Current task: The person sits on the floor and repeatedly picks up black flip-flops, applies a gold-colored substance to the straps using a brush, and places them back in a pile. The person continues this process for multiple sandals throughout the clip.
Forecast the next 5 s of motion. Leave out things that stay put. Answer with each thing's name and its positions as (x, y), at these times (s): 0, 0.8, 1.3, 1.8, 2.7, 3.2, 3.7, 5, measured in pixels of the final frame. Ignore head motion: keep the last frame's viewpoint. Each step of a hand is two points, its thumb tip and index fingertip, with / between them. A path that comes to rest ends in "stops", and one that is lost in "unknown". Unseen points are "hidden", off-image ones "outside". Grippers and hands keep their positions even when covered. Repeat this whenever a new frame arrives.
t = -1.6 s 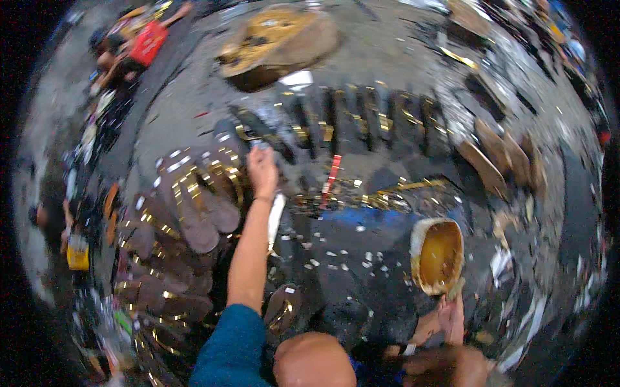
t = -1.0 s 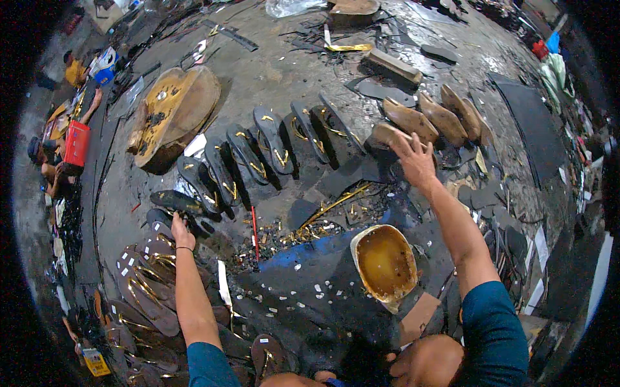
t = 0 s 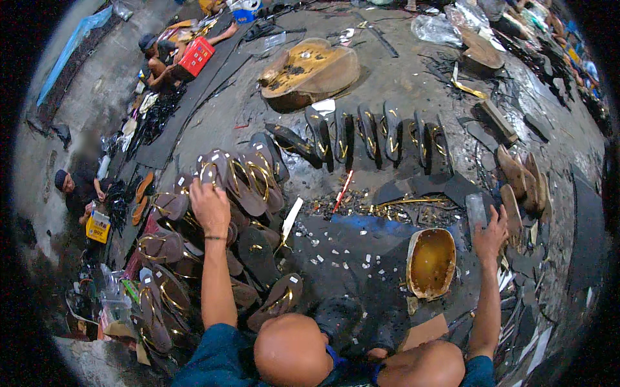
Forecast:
brown flip-flop with black sole and gold straps: (208, 177) (389, 211) (402, 253) (407, 241) (410, 236) (392, 245) (389, 249) (404, 239)
left hand: (217, 188)/(210, 184) (387, 187)/(383, 153) (382, 178)/(378, 146) (402, 145)/(387, 119) (375, 152)/(364, 128) (374, 171)/(371, 146) (388, 179)/(394, 154) (385, 191)/(387, 163)
right hand: (481, 224)/(493, 206) (399, 247)/(389, 212) (384, 251)/(368, 215) (393, 247)/(388, 221) (382, 252)/(380, 207) (379, 253)/(366, 207) (379, 254)/(366, 211) (389, 259)/(397, 216)

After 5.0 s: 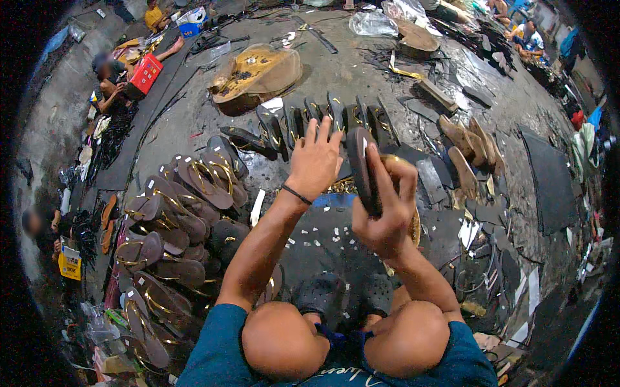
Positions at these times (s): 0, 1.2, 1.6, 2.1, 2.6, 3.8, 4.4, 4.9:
brown flip-flop with black sole and gold straps: (366, 174) (331, 197) (339, 209) (342, 227) (344, 213) (311, 240) (317, 238) (324, 233)
glue brush: hidden hidden hidden hidden hidden (409, 264) (438, 224) (417, 215)
left hand: (343, 157)/(341, 133) (282, 139)/(301, 129) (302, 144)/(320, 135) (306, 147)/(299, 142) (308, 145)/(313, 138) (320, 269)/(313, 247) (329, 263)/(329, 236) (338, 250)/(336, 222)
right hand: (359, 204)/(356, 156) (333, 231)/(312, 188) (333, 231)/(307, 205) (330, 251)/(308, 230) (330, 230)/(311, 211) (403, 262)/(414, 262) (432, 224)/(436, 223) (413, 218)/(420, 216)

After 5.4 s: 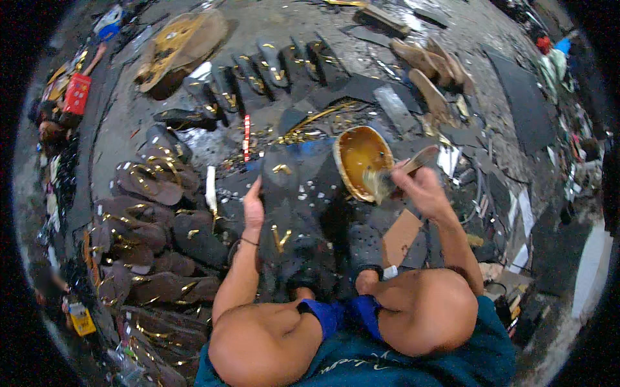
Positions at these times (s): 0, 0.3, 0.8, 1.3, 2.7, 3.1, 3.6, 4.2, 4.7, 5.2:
brown flip-flop with black sole and gold straps: (281, 203) (282, 196) (291, 203) (258, 187) (276, 168) (233, 157) (275, 152) (240, 154) (323, 68) (360, 62)
glue brush: (402, 170) (290, 197) (301, 190) (303, 193) (296, 153) (299, 229) (302, 254) (297, 247) (396, 165) (441, 200)
left hand: (262, 179)/(274, 170) (263, 170)/(287, 160) (251, 186)/(280, 172) (224, 178)/(253, 157) (252, 169)/(281, 162) (224, 161)/(243, 148) (257, 158)/(284, 152) (229, 155)/(250, 141) (314, 77)/(312, 73) (360, 67)/(357, 67)
right hand: (390, 181)/(392, 180) (301, 199)/(289, 186) (301, 194)/(299, 176) (303, 198)/(301, 185) (296, 183)/(286, 164) (299, 230)/(287, 216) (301, 239)/(279, 226) (301, 234)/(285, 221) (373, 181)/(377, 168) (424, 203)/(425, 198)

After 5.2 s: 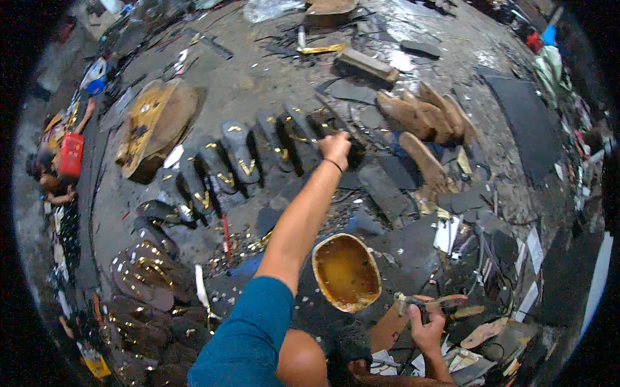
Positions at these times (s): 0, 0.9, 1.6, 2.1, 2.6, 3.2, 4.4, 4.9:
brown flip-flop with black sole and gold straps: hidden (120, 306) (263, 324) (251, 323) (249, 353) (248, 346) (236, 320) (200, 325)
glue brush: (429, 303) (386, 280) (385, 287) (307, 303) (273, 313) (274, 308) (284, 334) (275, 373)
left hand: (341, 136)/(337, 135) (137, 298)/(126, 296) (281, 326)/(269, 310) (236, 292)/(251, 277) (217, 315)/(241, 302) (212, 311)/(234, 297) (224, 296)/(254, 292) (202, 299)/(221, 291)
right hand: (409, 309)/(412, 301) (371, 285)/(371, 275) (380, 305)/(392, 296) (291, 314)/(285, 295) (266, 333)/(260, 323) (263, 323)/(258, 313) (271, 345)/(265, 331) (264, 373)/(253, 373)

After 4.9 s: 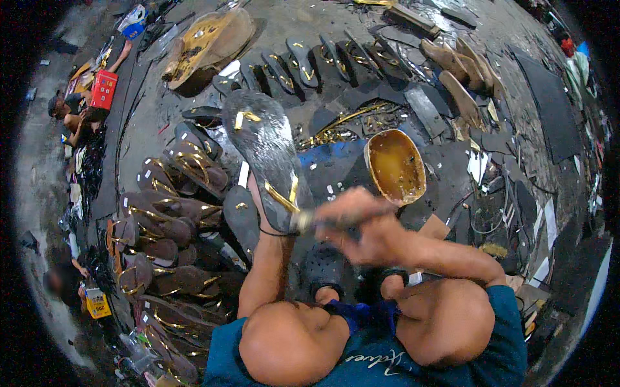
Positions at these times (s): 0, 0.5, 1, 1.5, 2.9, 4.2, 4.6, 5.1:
brown flip-flop with black sole and gold straps: (268, 160) (305, 153) (302, 167) (310, 158) (427, 101) stops
brown flip-flop with black sole and gold straps: (240, 220) (240, 220) (240, 220) (240, 220) (240, 220) (320, 214) (321, 188) (310, 200)
glue brush: (344, 217) (328, 253) (367, 94) (322, 273) (459, 180) (420, 206) (371, 149) (349, 159)
left hand: (262, 160)/(286, 150) (282, 160)/(310, 151) (295, 174)/(315, 164) (289, 158)/(317, 150) (384, 122)/(379, 115) (347, 232)/(341, 202) (296, 160)/(325, 153) (271, 175)/(311, 159)
right hand: (328, 223)/(321, 212) (323, 238)/(302, 227) (348, 120)/(347, 104) (326, 240)/(311, 235) (441, 182)/(441, 175) (420, 216)/(425, 208) (354, 172)/(353, 154) (338, 179)/(336, 162)

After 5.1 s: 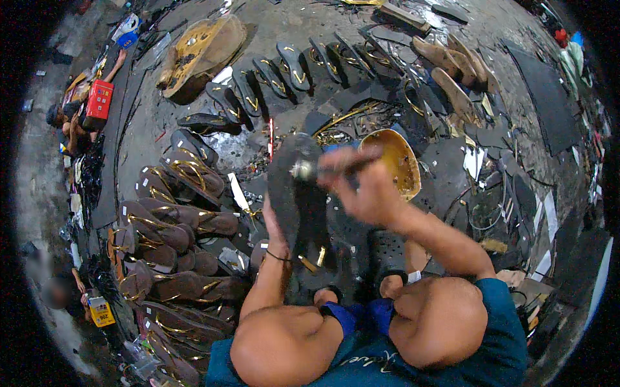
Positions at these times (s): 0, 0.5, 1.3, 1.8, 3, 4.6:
brown flip-flop with black sole and gold straps: (300, 208) (298, 215) (280, 247) (291, 242) (266, 162) (363, 105)
glue brush: (337, 165) (352, 115) (391, 158) (427, 151) (327, 234) (428, 187)
left hand: (261, 184)/(301, 167) (260, 192)/(292, 170) (253, 219)/(278, 206) (256, 235)/(278, 225) (252, 169)/(274, 157) (351, 106)/(354, 103)
right hand: (327, 186)/(323, 169) (329, 146)/(330, 131) (362, 187)/(363, 178) (403, 165)/(412, 160) (315, 242)/(303, 231) (409, 196)/(410, 187)

